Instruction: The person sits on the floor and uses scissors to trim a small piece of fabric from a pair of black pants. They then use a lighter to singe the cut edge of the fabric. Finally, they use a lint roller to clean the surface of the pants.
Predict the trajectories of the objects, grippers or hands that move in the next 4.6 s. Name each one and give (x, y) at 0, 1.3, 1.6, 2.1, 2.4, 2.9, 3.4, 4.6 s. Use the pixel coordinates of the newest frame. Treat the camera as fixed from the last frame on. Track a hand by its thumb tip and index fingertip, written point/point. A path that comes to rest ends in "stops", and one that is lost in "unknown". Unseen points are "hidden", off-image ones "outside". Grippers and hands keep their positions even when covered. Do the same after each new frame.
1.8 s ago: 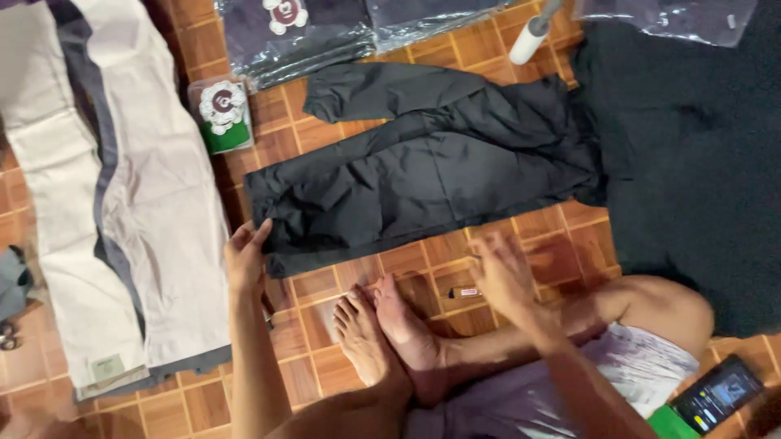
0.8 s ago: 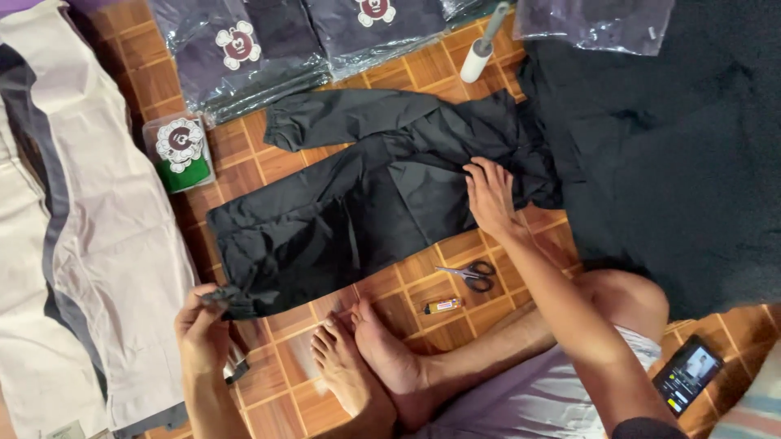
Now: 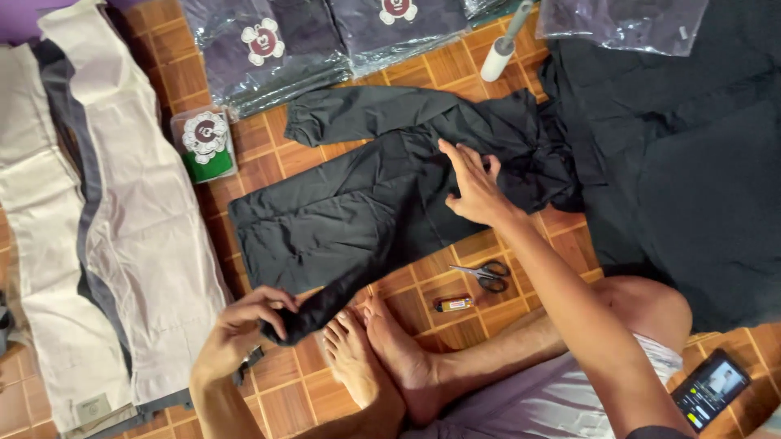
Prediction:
black garment: (409, 198) (404, 195) (404, 193) (409, 186) (402, 186) (399, 193) (412, 189) (392, 230)
left hand: (265, 327)/(283, 339) (250, 336)/(259, 338) (231, 253)/(222, 241) (256, 254)/(232, 246) (259, 254)/(230, 241) (266, 263)/(247, 227) (264, 259)/(249, 231) (257, 369)/(268, 355)
right hand: (453, 198)/(442, 144) (443, 215)/(433, 179) (466, 196)/(471, 160) (478, 160)/(480, 163) (475, 170)/(486, 156) (492, 181)/(494, 161) (500, 187)/(495, 175) (545, 273)/(534, 271)

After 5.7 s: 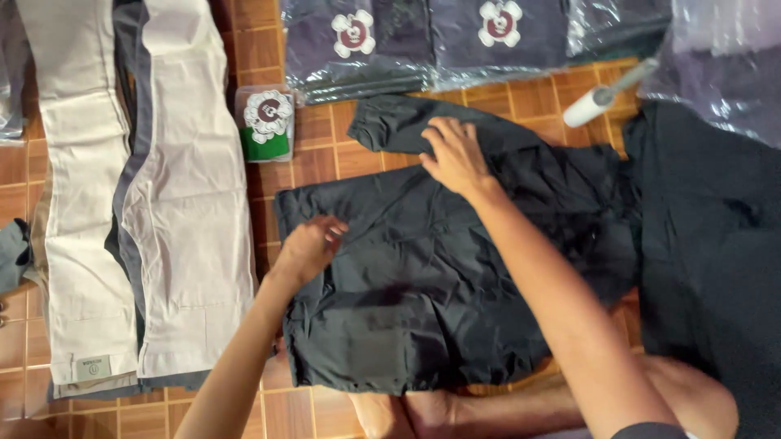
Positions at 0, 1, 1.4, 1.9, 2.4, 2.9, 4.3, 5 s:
black garment: (451, 259) (485, 264) (505, 294) (471, 291) (473, 296) (463, 291) (457, 278) (470, 302)
white lint roller with gray handle: (603, 96) (603, 96) (603, 96) (603, 96) (603, 96) (603, 96) (603, 96) (539, 276)
left hand: (338, 243)/(344, 230) (459, 325)/(467, 294) outside outside outside outside outside outside
right hand: (424, 157)/(425, 135) (436, 330)/(461, 303) (575, 324)/(548, 280) (586, 327)/(556, 308) (516, 259)/(522, 226) (503, 311)/(492, 272) (661, 87)/(620, 83) (574, 298)/(561, 284)

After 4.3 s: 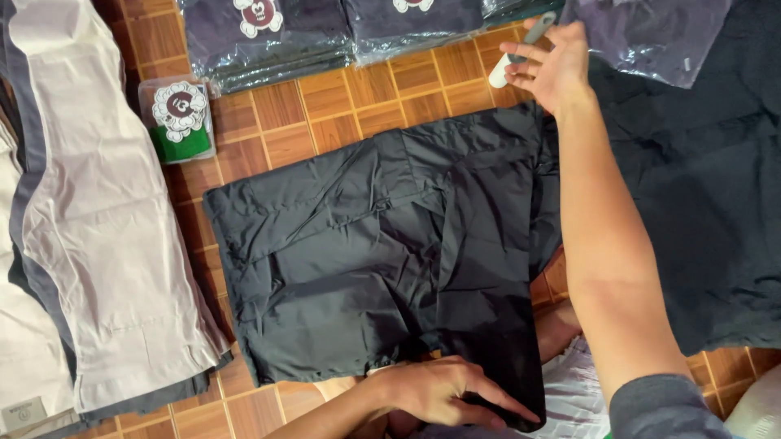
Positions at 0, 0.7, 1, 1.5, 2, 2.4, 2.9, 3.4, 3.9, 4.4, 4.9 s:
black garment: (384, 244) (398, 266) (401, 275) (390, 269) (395, 266) (396, 264) (379, 254) (366, 260) (388, 247) stops
white lint roller with gray handle: (516, 56) (484, 234) (490, 166) (512, 189) (530, 139) (548, 88) (485, 59) (495, 84) (379, 171) (364, 177) (326, 227)
left hand: (502, 428)/(538, 418) outside outside outside outside outside (489, 389)/(516, 368) (456, 400)/(483, 379) (418, 330)/(427, 307) (425, 351)/(446, 335) (429, 353)/(447, 337)
right hand: (559, 29)/(523, 31) (511, 248)/(498, 238) (513, 189)/(505, 172) (531, 206)/(525, 196) (546, 161)/(545, 151) (557, 121)/(562, 103) (487, 51)/(497, 31) (510, 98)/(510, 75) (386, 190)/(382, 175) (374, 200)/(368, 185) (340, 241)/(328, 230)

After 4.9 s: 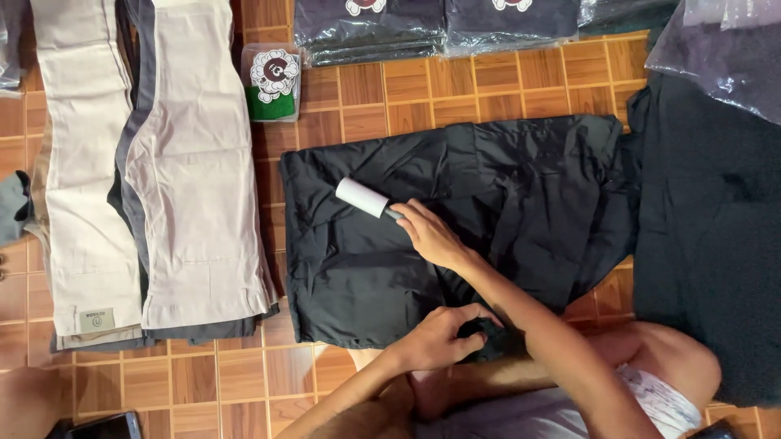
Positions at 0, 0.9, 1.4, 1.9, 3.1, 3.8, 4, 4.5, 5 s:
white lint roller with gray handle: (383, 207) (394, 204) (423, 193) (443, 184) (389, 175) (367, 183) (333, 230) (430, 123) (493, 72)
left hand: (480, 338)/(499, 326) (478, 338)/(500, 326) (480, 339)/(503, 328) (482, 340)/(505, 329) (480, 343)/(503, 329) (477, 350)/(497, 340) (471, 366)/(492, 362) (328, 202)/(317, 201) (299, 204)/(284, 207)
right hand: (400, 220)/(390, 208) (412, 218)/(402, 206) (435, 210)/(432, 195) (451, 204)/(451, 189) (400, 193)/(395, 179) (380, 200)/(375, 188) (351, 239)/(340, 231) (442, 134)/(449, 126) (491, 49)/(505, 38)

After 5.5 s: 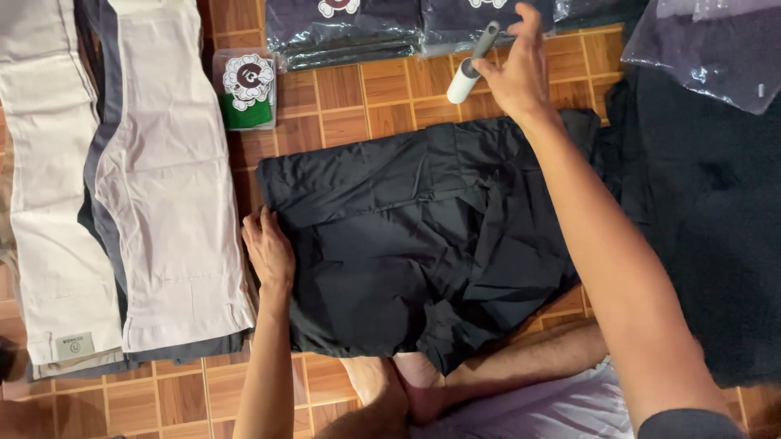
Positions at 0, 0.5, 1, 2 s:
black garment: (433, 234) (441, 229) (467, 240) (491, 263)
left hand: (272, 217)/(266, 206) (444, 355)/(442, 276) (473, 348)/(475, 316) (532, 324)/(519, 304)
right hand: (475, 61)/(516, 9) (465, 381)/(465, 326) (501, 355)/(519, 360) (502, 331)/(529, 308)

